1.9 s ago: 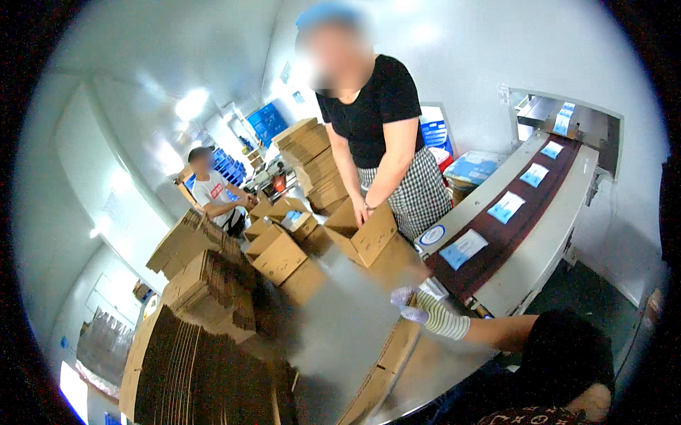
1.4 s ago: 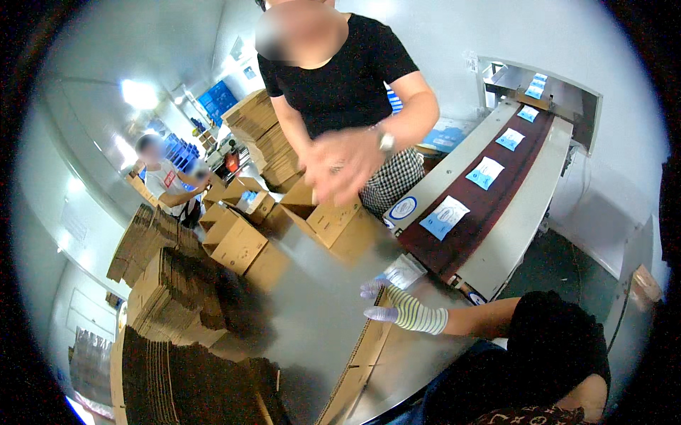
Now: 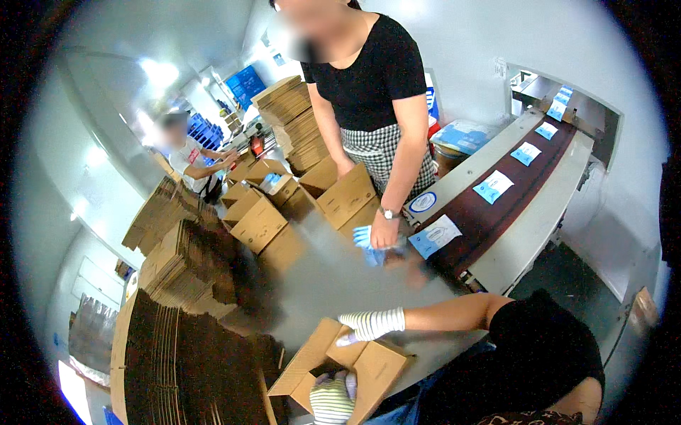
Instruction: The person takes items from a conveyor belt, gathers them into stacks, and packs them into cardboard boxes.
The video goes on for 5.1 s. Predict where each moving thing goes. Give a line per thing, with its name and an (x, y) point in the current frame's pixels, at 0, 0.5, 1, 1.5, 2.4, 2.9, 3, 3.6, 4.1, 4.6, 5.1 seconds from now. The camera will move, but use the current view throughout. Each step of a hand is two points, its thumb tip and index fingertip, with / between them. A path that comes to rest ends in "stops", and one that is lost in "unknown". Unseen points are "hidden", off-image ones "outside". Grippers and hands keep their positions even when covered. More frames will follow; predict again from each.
brown cardboard box: (340, 372) (331, 356) (348, 359) (320, 347) (320, 343) (319, 344) (317, 343) (319, 346) (319, 345) (321, 344) (319, 357)
left hand: (351, 378)/(344, 370) (364, 391)/(357, 384) (351, 413)/(317, 409) (361, 388)/(347, 393) (348, 384)/(351, 391) (347, 384)/(351, 392) (347, 383)/(351, 392) (350, 384)/(354, 393) (348, 385)/(352, 391) (352, 382)/(354, 391) (366, 382)/(353, 395)
right hand: (338, 348)/(337, 324) (342, 346)/(338, 320) (387, 386)/(380, 367) (363, 389)/(361, 372) (362, 376)/(367, 363) (362, 374)/(363, 365) (360, 373)/(362, 364) (362, 373)/(363, 365) (361, 372)/(363, 364) (361, 369)/(365, 361) (369, 361)/(346, 344)

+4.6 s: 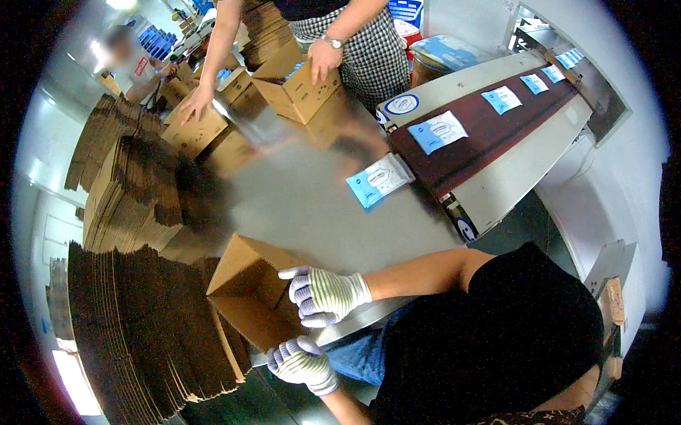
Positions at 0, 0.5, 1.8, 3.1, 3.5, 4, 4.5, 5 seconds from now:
brown cardboard box: (259, 291) (259, 304) (269, 311) (284, 302) (281, 307) (287, 321) (304, 345) (260, 292)
stack of blue and white packets: (380, 181) (380, 181) (314, 268) (309, 318) stops
stack of blue and white packets: hidden hidden (393, 197) (393, 197) (393, 197) (393, 197) (400, 281) (259, 316)
left hand: (296, 337)/(300, 345) (313, 335)/(299, 350) (335, 345)/(319, 355) (345, 334)/(342, 346) (340, 334)/(333, 351) (355, 354)/(347, 366) (369, 369)/(362, 381) (341, 340)/(335, 339)
right hand: (305, 324)/(310, 314) (312, 319)/(283, 297) (341, 279)/(325, 242) (367, 325)/(346, 294) (362, 311)/(340, 277) (392, 175)/(387, 159) (409, 281)/(388, 257) (282, 320)/(252, 309)

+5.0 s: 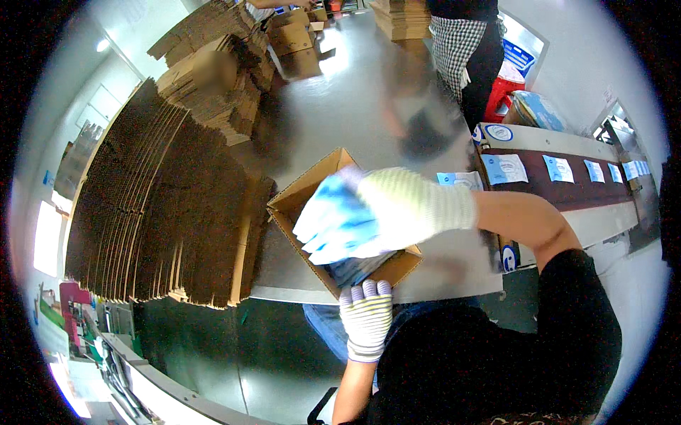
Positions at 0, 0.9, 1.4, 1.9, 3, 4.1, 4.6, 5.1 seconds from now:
brown cardboard box: (325, 218) (345, 223) (342, 226) (343, 227) (348, 217) (361, 246) (306, 24) (306, 24)
stack of blue and white packets: (338, 220) (355, 223) (355, 223) (355, 223) (355, 223) hidden hidden hidden
stack of blue and white packets: (459, 182) (459, 182) (459, 182) (459, 182) (314, 202) (375, 229) hidden hidden
left hand: (384, 293)/(379, 290) (385, 286)/(377, 289) (377, 284)/(365, 294) (380, 286)/(370, 294) (403, 282)/(393, 285) (361, 244)/(352, 239) (144, 272)/(128, 249) (85, 286)/(71, 289)
right hand: (350, 241)/(327, 217) (413, 175)/(397, 133) (483, 139)/(478, 126) (463, 152)/(454, 138) (343, 203)/(307, 177) (387, 310)/(375, 300) (378, 288)/(358, 261) (394, 304)/(378, 282)

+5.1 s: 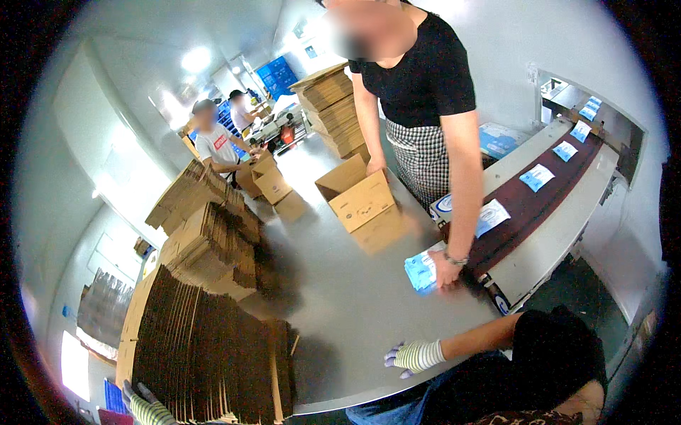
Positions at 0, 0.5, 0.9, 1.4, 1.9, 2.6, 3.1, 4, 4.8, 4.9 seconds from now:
brown cardboard box: (134, 324) (133, 322) (182, 287) (322, 312) (369, 340) (353, 338) (349, 345) (333, 344) (322, 331) (322, 329)
left hand: (141, 382)/(125, 383) (134, 384)/(130, 385) (223, 379)/(197, 362) (260, 399)/(243, 391) (307, 391)/(307, 391) (365, 371)/(355, 367) (354, 353)/(350, 349) (316, 395)/(277, 391) (341, 379)/(335, 382) (338, 376)/(334, 381)
right hand: (406, 377)/(387, 364) (407, 377)/(391, 366) (405, 369)/(390, 356) (384, 252)/(383, 226) (385, 260)/(383, 251) (360, 320)/(359, 282) (363, 313)/(359, 291) (375, 358)/(366, 338) (365, 370)/(371, 352) (364, 369)/(370, 351)

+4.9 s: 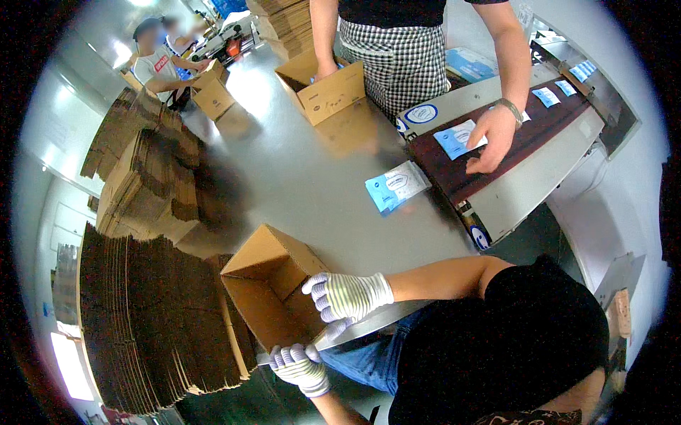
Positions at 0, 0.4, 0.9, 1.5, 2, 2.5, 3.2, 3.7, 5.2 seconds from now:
brown cardboard box: (277, 290) (276, 287) (280, 286) (278, 287) (278, 287) (276, 292) (288, 297) (286, 298) (309, 292)
stack of blue and white packets: hidden hidden hidden hidden (404, 184) (404, 184) (404, 184) (404, 184) (330, 300)
left hand: (304, 344)/(300, 349) (298, 341)/(300, 347) (302, 340)/(304, 342) (302, 340)/(303, 346) (305, 341)/(308, 343) (309, 339)/(310, 346) (306, 339)/(313, 349) (306, 343)/(305, 349) (373, 335)/(370, 334)
right hand: (333, 340)/(337, 315) (327, 335)/(331, 317) (330, 330)/(333, 315) (329, 332)/(330, 318) (329, 327)/(331, 312) (325, 325)/(310, 309) (446, 128)/(437, 123) (431, 159)/(421, 146) (342, 297)/(332, 288)

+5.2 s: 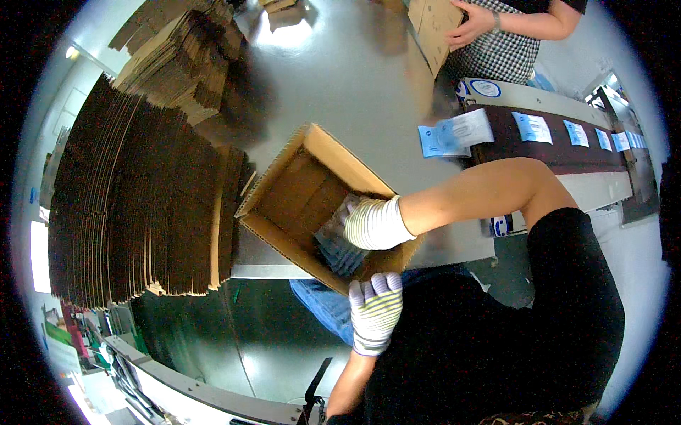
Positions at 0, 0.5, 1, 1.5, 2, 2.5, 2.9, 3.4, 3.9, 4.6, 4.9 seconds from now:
brown cardboard box: (325, 210) (303, 198) (308, 206) (305, 196) (305, 207) (271, 171) (278, 174) (270, 166) (279, 167) (280, 172) (279, 178)
stack of blue and white packets: (340, 236) (327, 227) stops
stack of blue and white packets: (445, 139) (445, 139) (445, 139) (445, 139) (435, 142) (314, 57) (286, 198) (296, 164) stops
left hand: (388, 283)/(385, 281) (364, 274)/(358, 272) (363, 261)/(350, 277) (363, 260)/(346, 264) (360, 273)/(349, 280) (327, 248)/(314, 252) (337, 249)/(329, 251) (322, 242)/(311, 240) (338, 226)/(323, 240) (341, 235)/(324, 243) (340, 241)/(326, 253)
right hand: (356, 235)/(346, 222) (370, 264)/(347, 230) (413, 188)/(406, 158) (453, 108)/(451, 96) (439, 141)/(426, 132) (344, 124)/(320, 100) (306, 203)/(297, 197) outside (375, 191)/(370, 198) (415, 98)/(411, 91) (413, 114)/(405, 106)

